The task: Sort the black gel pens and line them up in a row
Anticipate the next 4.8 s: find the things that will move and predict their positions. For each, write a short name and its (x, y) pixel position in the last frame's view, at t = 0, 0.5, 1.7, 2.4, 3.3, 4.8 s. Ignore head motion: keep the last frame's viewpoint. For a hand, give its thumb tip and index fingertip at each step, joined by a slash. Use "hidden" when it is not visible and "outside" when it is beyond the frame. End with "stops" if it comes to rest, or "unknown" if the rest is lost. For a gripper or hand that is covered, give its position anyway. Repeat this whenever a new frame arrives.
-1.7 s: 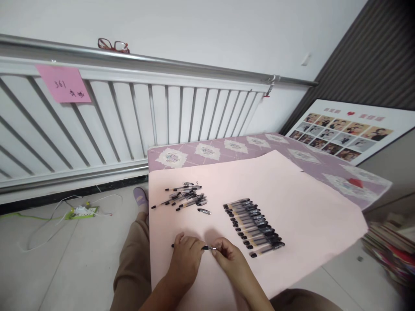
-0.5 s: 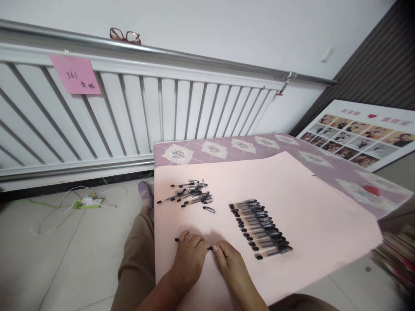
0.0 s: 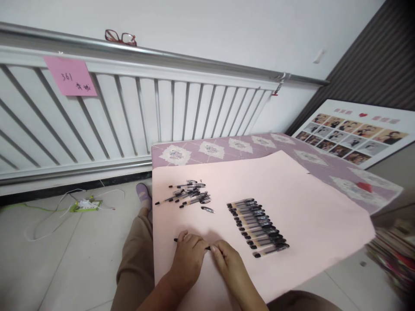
black gel pen: (194, 244) (193, 245) (198, 243) (199, 243) (200, 244) (211, 243)
clear pen cap with black clip: (207, 209) (207, 209) (207, 209) (208, 207) (229, 236) (224, 241)
right hand: (211, 245)/(214, 257) (212, 244)/(215, 257) (216, 237)/(220, 250) (213, 211)/(209, 208) (227, 235)/(227, 230) (218, 240)/(219, 237)

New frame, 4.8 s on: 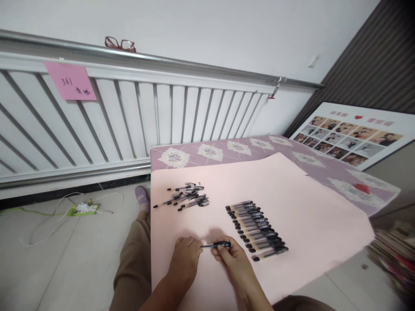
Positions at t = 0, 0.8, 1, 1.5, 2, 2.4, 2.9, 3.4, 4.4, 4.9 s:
black gel pen: (209, 246) (207, 249) (219, 238) (244, 209) (242, 208) hidden hidden hidden hidden hidden
black gel pen: hidden hidden hidden hidden (194, 204) (194, 204) (192, 203) (193, 209) (193, 226) (193, 236)
clear pen cap with black clip: hidden hidden hidden hidden hidden hidden hidden (204, 208) (206, 227) (212, 228)
left hand: (197, 246)/(203, 247) (201, 250)/(207, 250) (200, 249)/(205, 243) (200, 249)/(205, 246) (200, 248)/(205, 246) (200, 248)/(206, 246) (198, 247)/(205, 245) (198, 246)/(205, 246) (193, 244)/(199, 231) (195, 244)/(202, 232)
right hand: (217, 243)/(217, 241) (211, 249)/(206, 248) (227, 236)/(223, 238) (255, 214)/(249, 214) (256, 214)/(248, 210) (226, 210)/(221, 208) (204, 207)/(199, 203) (210, 205)/(204, 203) (209, 228)/(203, 220) (220, 226)/(215, 225)

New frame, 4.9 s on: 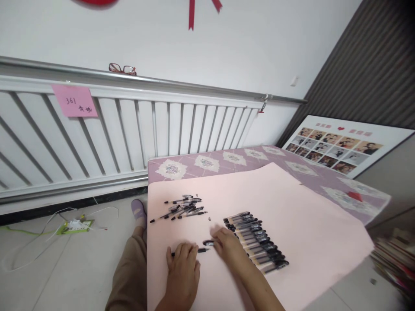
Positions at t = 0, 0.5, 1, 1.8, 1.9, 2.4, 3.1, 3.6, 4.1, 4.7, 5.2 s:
black gel pen: (190, 251) (193, 261) (193, 262) (196, 263) (196, 263) (194, 266) (191, 267) (192, 268) (200, 265) stops
small silver pen tip cone: (209, 219) (206, 215) (209, 228) (216, 262) (216, 263) (212, 265) hidden hidden hidden hidden hidden
left hand: (192, 261)/(199, 247) (195, 263)/(202, 262) (197, 264)/(203, 264) (196, 264)/(202, 266) (197, 265)/(202, 267) (198, 266)/(204, 264) (198, 264)/(203, 266) (199, 266)/(205, 264) (198, 266)/(203, 261) (199, 266)/(204, 265) (200, 266)/(204, 265)
right hand: (218, 239)/(213, 239) (208, 215)/(209, 218) (213, 223)/(211, 224) (217, 261)/(222, 267) (217, 263)/(222, 269) (212, 265)/(216, 270) (210, 264)/(212, 273) (211, 263)/(210, 269) (215, 265)/(214, 266) (215, 261)/(216, 272) (214, 260)/(223, 275)

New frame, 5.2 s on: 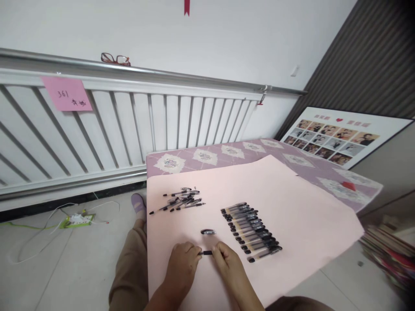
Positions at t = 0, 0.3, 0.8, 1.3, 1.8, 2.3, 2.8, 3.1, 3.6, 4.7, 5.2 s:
black gel pen: (198, 253) (197, 251) (197, 250) (196, 251) (193, 247) (194, 248) (194, 249) (195, 248) (199, 246) (199, 253) (237, 228)
clear pen cap with black clip: (207, 232) (207, 232) (207, 232) (207, 232) (207, 232) (220, 229) (222, 234) (215, 236) (212, 239) (211, 249) (254, 226)
left hand: (198, 253)/(202, 252) (197, 251)/(201, 251) (196, 251)/(200, 252) (196, 251)/(200, 253) (193, 248)/(198, 241) (194, 248)/(199, 244) (195, 250)/(200, 246) (195, 249)/(200, 245) (195, 249)/(200, 248) (198, 253)/(201, 254) (197, 254)/(198, 244)
right hand: (212, 246)/(220, 260) (218, 239)/(217, 253) (212, 246)/(213, 253) (211, 245)/(214, 255) (212, 232)/(207, 225) (220, 229)/(219, 220) (223, 232)/(223, 228) (215, 235)/(216, 230) (211, 238)/(212, 231) (207, 251)/(207, 249) (250, 223)/(252, 219)

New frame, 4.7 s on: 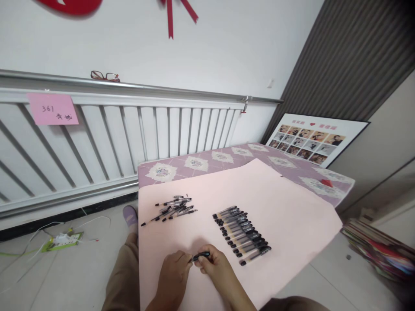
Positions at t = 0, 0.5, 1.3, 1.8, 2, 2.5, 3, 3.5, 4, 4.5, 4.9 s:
black gel pen: (191, 260) (227, 231) (237, 220) (236, 219) (235, 219) hidden hidden hidden hidden hidden hidden
black gel pen: (184, 213) (184, 213) (184, 213) (184, 213) (184, 213) (184, 213) (184, 213) (184, 213) (183, 213) (181, 215) (186, 234)
clear pen cap with black clip: (202, 255) (242, 228) hidden hidden hidden hidden hidden hidden hidden hidden hidden
left hand: (190, 260)/(193, 261) (189, 261)/(191, 251) (189, 260)/(192, 255) (189, 260)/(193, 255) (190, 259)/(193, 254) (189, 258)/(193, 254) (189, 259)/(193, 255) (189, 259)/(193, 254) (188, 257)/(194, 253) (187, 256)/(194, 253) (186, 257)/(192, 249)
right hand: (199, 257)/(198, 255) (238, 225)/(240, 221) (246, 215)/(247, 212) (250, 213)/(247, 211) (248, 213)/(245, 211) (242, 217)/(240, 216) (238, 224)/(235, 224) (230, 217)/(227, 219) (195, 211)/(192, 209) (195, 215)/(191, 215) (203, 236)/(200, 239)

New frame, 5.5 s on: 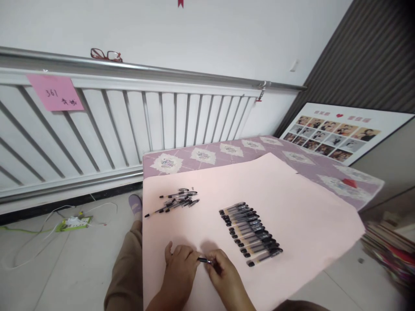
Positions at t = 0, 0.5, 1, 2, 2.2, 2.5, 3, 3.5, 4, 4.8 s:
right hand: (209, 263)/(206, 263) (206, 260)/(209, 261) (208, 262)/(207, 263) (206, 261)/(203, 259) (206, 261)/(204, 262) (212, 258)/(211, 255) (211, 257)/(211, 259) (211, 256)/(214, 267) stops

